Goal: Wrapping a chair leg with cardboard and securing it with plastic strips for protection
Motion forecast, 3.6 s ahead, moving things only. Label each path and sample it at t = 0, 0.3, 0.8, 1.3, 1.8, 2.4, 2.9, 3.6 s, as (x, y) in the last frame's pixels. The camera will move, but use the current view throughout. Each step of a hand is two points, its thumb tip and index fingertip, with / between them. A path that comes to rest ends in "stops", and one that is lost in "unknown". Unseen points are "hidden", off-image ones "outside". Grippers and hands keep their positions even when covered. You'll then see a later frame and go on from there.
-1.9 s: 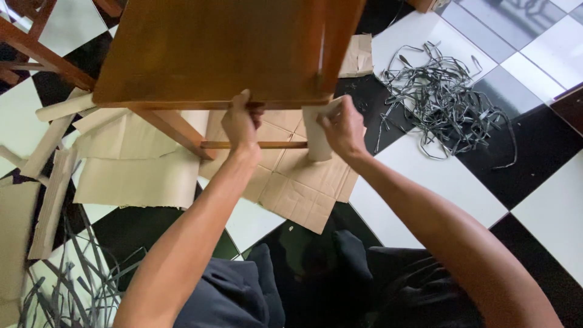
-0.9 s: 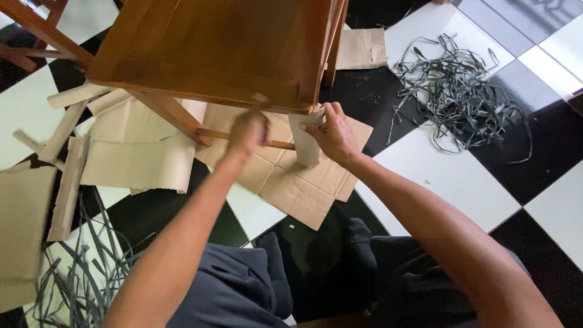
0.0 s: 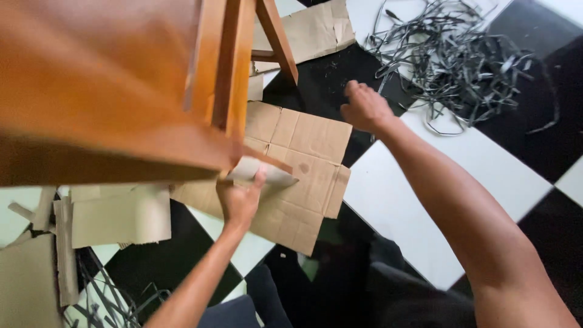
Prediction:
wooden chair: (118, 82) (118, 82) (118, 82) (176, 106) (192, 84) (207, 76) outside outside
curled cardboard strip: (261, 173) (320, 226) (288, 87) (284, 70) (285, 71) (286, 76) (303, 112) (243, 256)
creased flat cardboard piece: (305, 35) (305, 35) (302, 37) (305, 47) (335, 47) (323, 83) (303, 94) (303, 94)
left hand: (270, 175)/(252, 170) (347, 238)/(332, 242) (296, 79)/(264, 83) (282, 48)/(268, 56) (282, 52)/(271, 57) (286, 57)/(279, 64) (309, 96)/(280, 94) (252, 255)/(252, 244)
right hand: (344, 109)/(350, 94) (367, 102)/(371, 97) (345, 78)/(358, 62) (343, 88)/(349, 89) (370, 116)/(374, 113) (338, 139)/(341, 136) (356, 141)/(360, 135) (269, 235)/(257, 228)

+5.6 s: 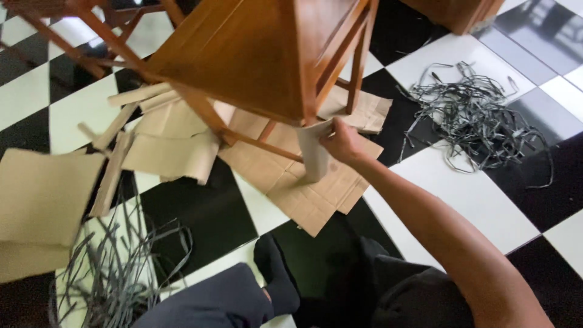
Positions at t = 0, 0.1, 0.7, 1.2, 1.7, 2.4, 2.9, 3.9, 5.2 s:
curled cardboard strip: (313, 149) (315, 144) (313, 143) (307, 133) (301, 127) (311, 135) (315, 138) (318, 139) (304, 143)
dark plastic strip: hidden hidden hidden (399, 135) (399, 135) (399, 135) (399, 135) (378, 156) (299, 127)
right hand: (320, 140)/(328, 132) (325, 135)/(329, 126) (318, 134)/(325, 126) (303, 147)/(312, 116) (301, 147)/(308, 122) (364, 164)/(362, 151) (388, 174)/(388, 162) (373, 184)/(379, 181) (300, 137)/(305, 113)

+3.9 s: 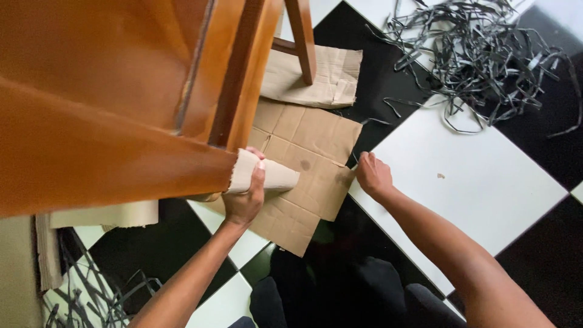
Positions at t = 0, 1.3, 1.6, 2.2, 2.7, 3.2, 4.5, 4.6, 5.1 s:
curled cardboard strip: (261, 174) (245, 183) (249, 180) (254, 170) (251, 172) (243, 183) stops
dark plastic strip: (359, 146) (209, 204) (205, 199) (217, 191) (225, 182) (199, 223) (209, 212) (213, 221) (194, 228)
left hand: (266, 167)/(253, 153) (249, 181)/(224, 139) (239, 183)/(213, 138) (237, 169)/(239, 166) (247, 156)/(255, 162) (224, 197)/(226, 194) (237, 172)/(242, 170) (233, 171)/(238, 177) (227, 177)/(228, 184)
right hand: (359, 170)/(366, 163) (231, 185)/(228, 146) (227, 179)/(232, 141) (229, 174)/(248, 158) (254, 168)/(255, 161) (240, 185)/(243, 178) (241, 187)/(241, 184) (239, 183)/(243, 184) (231, 188)/(232, 188)

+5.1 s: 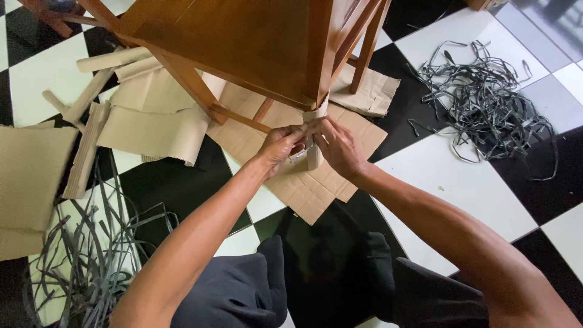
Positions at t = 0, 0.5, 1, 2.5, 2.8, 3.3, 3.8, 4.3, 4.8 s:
dark plastic strip: (309, 134) (310, 127) (313, 133) (311, 130) (312, 131) (313, 135) (311, 139) (320, 136) (321, 135)
left hand: (309, 128)/(305, 135) (295, 122)/(298, 128) (268, 122)/(271, 121) (293, 123)/(296, 128) (301, 126)/(298, 119) (313, 141)/(305, 136) (305, 142)/(301, 144) (313, 135)/(311, 138) (318, 131)/(317, 136)
right hand: (314, 134)/(317, 132) (321, 134)/(319, 135) (336, 120)/(333, 128) (318, 130)/(317, 128) (321, 131)/(322, 131) (324, 136)/(323, 136) (321, 136)/(322, 140) (324, 148)/(324, 147) (319, 141)/(317, 142)

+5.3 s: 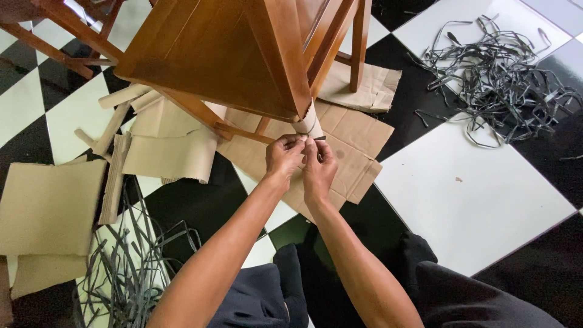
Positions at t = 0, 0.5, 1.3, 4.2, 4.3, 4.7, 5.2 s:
dark plastic strip: (311, 138) (308, 138) (306, 137) (290, 156) stops
dark plastic strip: (428, 115) (428, 115) (428, 115) (428, 115) (428, 115) (392, 142) (303, 123)
left hand: (304, 142)/(303, 140) (302, 147)/(300, 143) (290, 140)/(288, 136) unknown
right hand: (311, 140)/(308, 142) (311, 137)/(309, 142) (325, 139)/(321, 139) (374, 137)/(375, 135) (376, 137)/(376, 136) (393, 157)/(397, 156) (307, 139)/(306, 139)

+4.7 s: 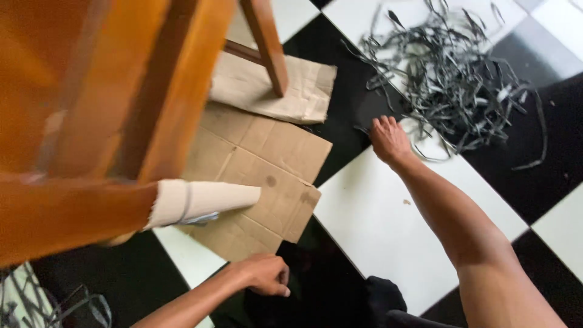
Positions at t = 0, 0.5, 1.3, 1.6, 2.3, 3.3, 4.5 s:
dark plastic strip: (364, 131) (170, 169) outside outside outside hidden outside
left hand: (283, 289)/(277, 284) (208, 168)/(206, 176) (195, 199)/(200, 200) (204, 212)/(206, 212) (232, 224)/(230, 224) (210, 181)/(219, 189) (202, 174)/(201, 178)
right hand: (371, 129)/(377, 127) (250, 125)/(250, 125) (269, 181)/(247, 180) (244, 196)/(233, 197) (210, 206)/(205, 203) (212, 205)/(212, 207) (240, 176)/(240, 166)

